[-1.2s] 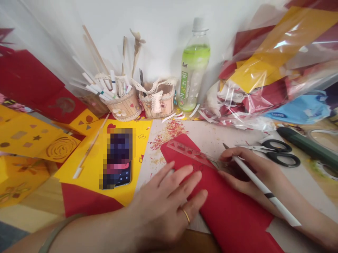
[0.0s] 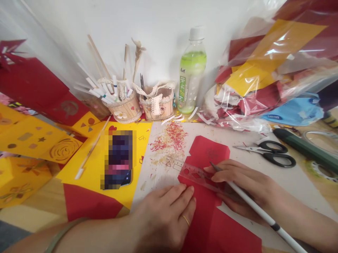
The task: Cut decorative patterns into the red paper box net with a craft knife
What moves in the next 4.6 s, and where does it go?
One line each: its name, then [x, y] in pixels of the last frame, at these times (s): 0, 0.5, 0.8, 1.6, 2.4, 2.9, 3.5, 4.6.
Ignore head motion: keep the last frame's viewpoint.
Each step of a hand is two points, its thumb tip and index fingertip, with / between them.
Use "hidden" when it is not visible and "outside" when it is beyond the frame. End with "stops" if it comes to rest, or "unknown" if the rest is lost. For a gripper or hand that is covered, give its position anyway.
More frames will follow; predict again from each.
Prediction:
clear plastic stencil ruler: [214, 185] [212, 176] [212, 177] [211, 178] [211, 178] [206, 175] stops
white pen-shaped craft tool: [254, 205] [249, 193] [244, 196] [238, 195] [252, 193] [244, 163] [238, 184] [231, 169]
left hand: [190, 211]/[197, 200] [182, 192]/[198, 173] [183, 193]/[195, 171] [190, 203]/[199, 180] [188, 196]/[198, 180] [187, 192]/[196, 180] stops
right hand: [221, 191]/[211, 183] [221, 187]/[212, 173] [219, 181]/[212, 172] [221, 187]/[215, 179] [224, 180]/[216, 172] [210, 161]/[216, 170] [204, 171]/[210, 180] [202, 167]/[211, 178]

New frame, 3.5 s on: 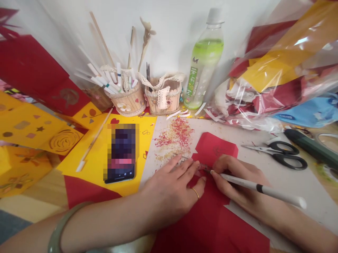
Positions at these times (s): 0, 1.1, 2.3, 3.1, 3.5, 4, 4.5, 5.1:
red paper box net: [205, 214] [205, 214] [205, 214] [205, 214] [205, 214] [205, 214] [206, 214] [205, 229]
clear plastic stencil ruler: [210, 172] [210, 172] [210, 172] [210, 172] [222, 179] [217, 174] [233, 145] [237, 142]
white pen-shaped craft tool: [251, 186] [244, 170] [248, 174] [248, 177] [276, 182] [260, 188] [302, 178] [322, 186]
left hand: [196, 190]/[202, 177] [195, 190]/[202, 177] [196, 189]/[203, 177] [194, 190]/[203, 177] [193, 191]/[202, 179] [199, 195]/[209, 189] [229, 250]/[252, 241] outside/[222, 251]
right hand: [213, 170]/[219, 180] [211, 166]/[220, 178] [211, 169]/[217, 178] [215, 169]/[223, 182] [229, 165]/[223, 162] [232, 181]/[239, 174] [256, 164]/[268, 156] [271, 171]/[281, 159]

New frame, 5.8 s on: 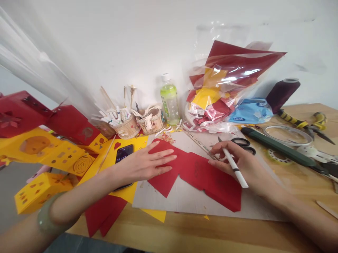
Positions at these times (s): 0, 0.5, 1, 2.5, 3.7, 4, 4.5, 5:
clear plastic stencil ruler: [205, 148] [198, 165] [196, 166] [200, 170] [203, 173] stops
white pen-shaped craft tool: [232, 162] [219, 180] [216, 178] [218, 176] [233, 150] [211, 148] [211, 153] [211, 154]
left hand: [161, 169]/[172, 169] [184, 172]/[183, 171] [184, 171]/[188, 165] [181, 171]/[191, 168] [183, 176]/[192, 169] stops
right hand: [208, 159]/[215, 155] [207, 175]/[203, 167] [210, 175]/[201, 169] [211, 176]/[206, 173] [206, 149]/[206, 159] [192, 154]/[199, 158] [191, 158]/[198, 163] [192, 160]/[198, 163]

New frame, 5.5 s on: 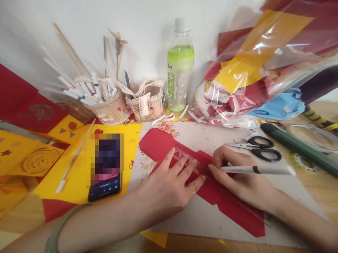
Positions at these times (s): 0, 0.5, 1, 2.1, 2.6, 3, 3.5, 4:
red paper box net: [195, 179] [195, 179] [195, 179] [195, 179] [195, 179] [196, 174] [194, 176] [201, 189]
clear plastic stencil ruler: [212, 178] [212, 178] [212, 178] [212, 178] [213, 177] [213, 147] [219, 154] [209, 164]
white pen-shaped craft tool: [248, 169] [242, 176] [243, 171] [244, 168] [244, 190] [259, 165] [274, 173] [261, 184]
left hand: [193, 185]/[203, 173] [193, 185]/[203, 174] [193, 185]/[204, 173] [192, 184]/[203, 174] [191, 184]/[202, 174] [190, 178]/[195, 173] [195, 193]/[186, 168] [181, 184]/[183, 177]
right hand: [211, 164]/[221, 173] [206, 167]/[218, 178] [204, 165]/[214, 173] [209, 162]/[219, 171] [222, 191]/[224, 176] [233, 165]/[235, 158] [243, 179]/[239, 166] [230, 181]/[232, 171]

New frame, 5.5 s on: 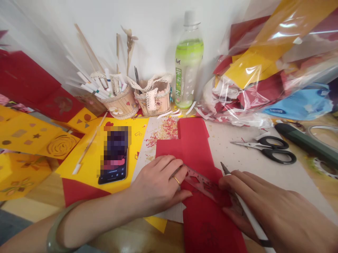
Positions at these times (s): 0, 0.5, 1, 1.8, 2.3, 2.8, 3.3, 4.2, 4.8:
white pen-shaped craft tool: [247, 211] [241, 211] [242, 210] [242, 209] [257, 206] [278, 202] [261, 214] [246, 195] [241, 188]
left hand: [194, 191]/[186, 170] [193, 190]/[186, 170] [191, 189]/[189, 173] [184, 191]/[195, 185] [182, 194]/[193, 187] [181, 195]/[193, 186] [180, 193]/[191, 185] [181, 191]/[189, 181] [182, 195]/[190, 186]

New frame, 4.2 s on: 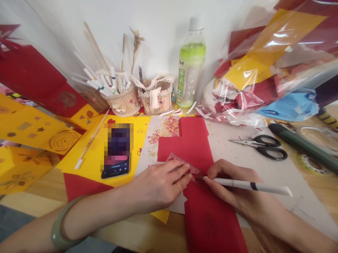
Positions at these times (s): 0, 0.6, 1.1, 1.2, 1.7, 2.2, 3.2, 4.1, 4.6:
white pen-shaped craft tool: [244, 185] [240, 179] [240, 188] [240, 190] [245, 185] [238, 190] [242, 188] [241, 190] [245, 186]

